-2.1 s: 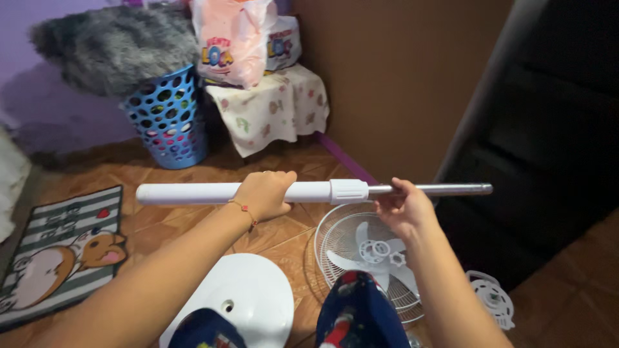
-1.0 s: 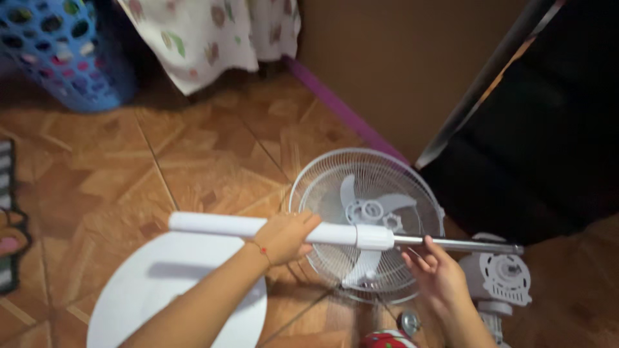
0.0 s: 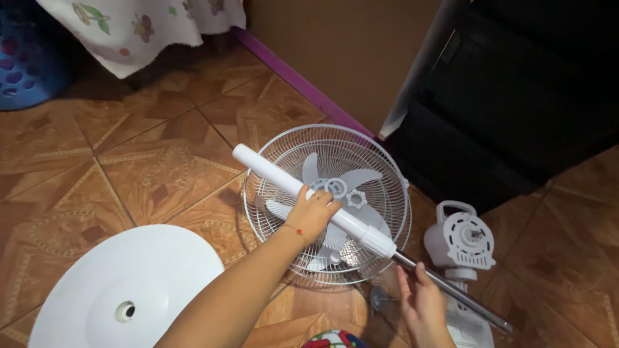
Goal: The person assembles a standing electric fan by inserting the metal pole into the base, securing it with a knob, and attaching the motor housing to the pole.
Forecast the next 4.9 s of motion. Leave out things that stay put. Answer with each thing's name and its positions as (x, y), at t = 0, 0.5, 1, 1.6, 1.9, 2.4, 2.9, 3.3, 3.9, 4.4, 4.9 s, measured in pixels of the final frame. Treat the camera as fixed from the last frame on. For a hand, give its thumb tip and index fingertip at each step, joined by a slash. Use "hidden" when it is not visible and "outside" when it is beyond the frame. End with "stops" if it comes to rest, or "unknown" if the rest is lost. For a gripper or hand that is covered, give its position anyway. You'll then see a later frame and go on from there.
white and chrome fan pole: (352, 226) (352, 232) (357, 234) (361, 234) (365, 234) (368, 213) (353, 200) (322, 194) (82, 207) outside outside
left hand: (326, 215)/(338, 209) (331, 219)/(340, 215) (335, 221)/(343, 217) (336, 225)/(347, 216) (307, 255)/(316, 225) (165, 329)/(163, 301) outside/(80, 340) (101, 336)/(97, 311) (71, 318)/(42, 264) (16, 299)/(7, 265) (38, 302)/(31, 275)
right hand: (421, 266)/(416, 265) (419, 279)/(409, 276) (425, 284)/(417, 279) (432, 284)/(424, 280) (437, 274)/(427, 268) (457, 243)/(445, 234) (441, 214)/(462, 211) (409, 191)/(422, 187) (177, 88)/(204, 33) outside outside

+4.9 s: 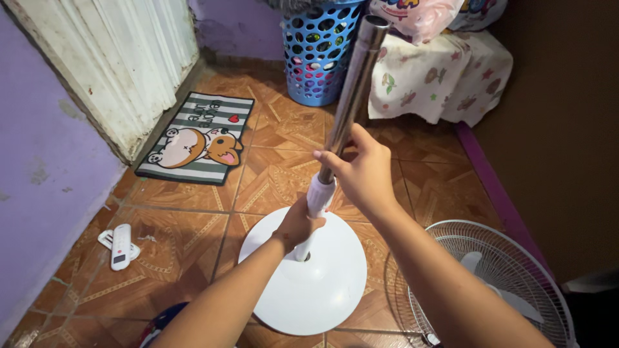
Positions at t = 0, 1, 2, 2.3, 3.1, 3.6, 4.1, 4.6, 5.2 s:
white and chrome fan pole: (317, 203) (316, 195) (222, 129) (224, 142) (209, 131) (263, 176) (307, 186) (311, 193) (307, 189)
left hand: (324, 221)/(324, 204) (324, 210)/(323, 195) (235, 136)/(237, 141) (241, 147)/(241, 150) (229, 129)/(226, 136) (276, 170)/(273, 171) (319, 194)/(317, 194) (320, 202)/(318, 198) (322, 208)/(319, 204)
right hand: (317, 153)/(333, 141) (308, 134)/(331, 127) (301, 271)/(297, 265) (284, 270)/(289, 268) (297, 262)/(303, 253) (329, 210)/(323, 218) (291, 112)/(298, 110) (303, 116)/(309, 125) (295, 121)/(318, 137)

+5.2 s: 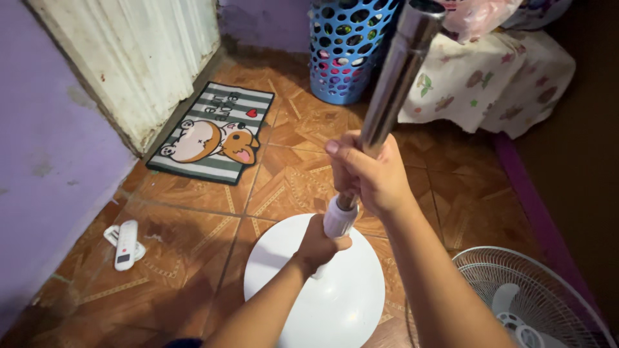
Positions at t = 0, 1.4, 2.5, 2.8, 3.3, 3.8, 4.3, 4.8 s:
white and chrome fan pole: (336, 225) (328, 237) (339, 205) (339, 212) (328, 235) (324, 230) (367, 174) (371, 176)
round white fan base with black underside: (315, 282) (315, 282) (315, 282) (315, 282) (315, 282) (315, 291) (304, 300) (278, 312)
left hand: (349, 242)/(346, 236) (341, 251)/(338, 247) (354, 210)/(351, 201) (360, 216)/(353, 200) (309, 293)/(270, 270) (277, 326)/(269, 337) (257, 303)/(260, 303) (245, 280)/(246, 275)
right hand: (332, 147)/(361, 170) (327, 159)/(344, 173) (317, 169)/(332, 181) (322, 172)/(331, 188) (313, 251)/(332, 219) (310, 256)/(327, 251) (338, 210)/(344, 210) (340, 202)/(339, 209)

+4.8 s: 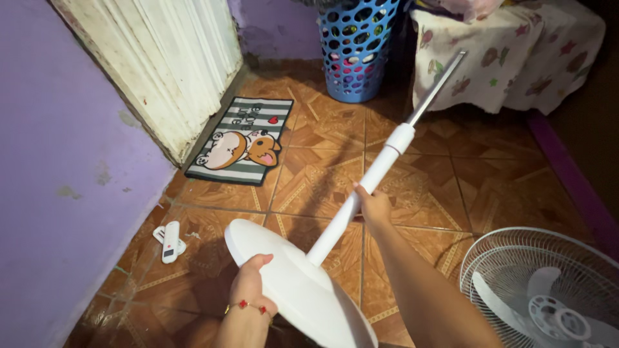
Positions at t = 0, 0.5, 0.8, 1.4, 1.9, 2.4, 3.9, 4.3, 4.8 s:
white and chrome fan pole: (385, 161) (379, 170) (376, 168) (370, 171) (367, 176) (362, 170) (363, 172) (369, 173) (369, 173)
round white fan base with black underside: (302, 285) (325, 272) (331, 262) (339, 254) (348, 242) (351, 237) (350, 235) (354, 237) (360, 238)
left hand: (270, 254)/(272, 252) (315, 234)/(312, 236) (324, 210)/(326, 216) (341, 197)/(344, 207) (348, 199)/(335, 181) (351, 197)/(358, 179) (349, 190)/(353, 183) (349, 185)/(347, 180) (355, 189)/(360, 179)
right hand: (356, 187)/(356, 195) (347, 219)/(354, 202) (347, 268)/(326, 223) (353, 226)/(356, 217) (374, 205)/(380, 200) (384, 203)/(391, 198) outside outside outside

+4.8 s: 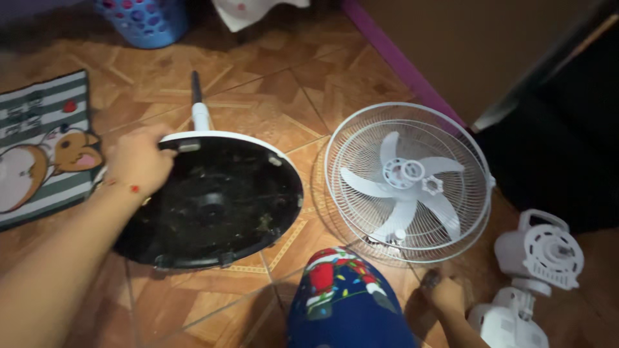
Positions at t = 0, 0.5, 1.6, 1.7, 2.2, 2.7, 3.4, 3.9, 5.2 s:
white and chrome fan pole: (201, 122) (200, 119) (190, 120) (184, 121) (167, 123) (167, 123) (167, 123) (160, 123) (157, 120)
round white fan base with black underside: (210, 201) (210, 200) (198, 203) (191, 205) (156, 207) (156, 207) (156, 207) (135, 213) (144, 208)
metal locking bolt with washer: (430, 280) (432, 276) (278, 191) (242, 200) (189, 201) (181, 209) (174, 230) (171, 233) (184, 223)
left hand: (172, 152)/(172, 137) (174, 149)/(174, 136) (186, 152)/(170, 121) (178, 152)/(151, 113) (191, 203)/(188, 193) (198, 214)/(187, 205) (144, 213)/(137, 206) (117, 157)/(108, 139) (152, 149)/(145, 131)
right hand: (421, 285)/(432, 274) (420, 280)/(439, 268) (296, 192)/(282, 177) (253, 201)/(240, 188) (206, 199)/(190, 185) (194, 202)/(183, 186) (193, 240)/(186, 226) (191, 236)/(187, 226) (198, 226)/(202, 220)

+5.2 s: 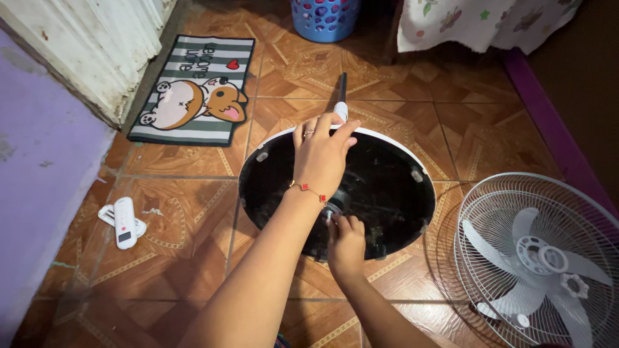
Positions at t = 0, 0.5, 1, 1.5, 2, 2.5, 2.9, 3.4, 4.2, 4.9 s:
right hand: (330, 221)/(334, 218) (327, 221)/(325, 221) (330, 215)/(325, 214) (324, 214)/(322, 215) (325, 216)/(324, 219) (327, 213)/(324, 218) (324, 215)/(331, 221) (324, 215)/(333, 219) (314, 210)/(321, 192) (331, 221)/(330, 219)

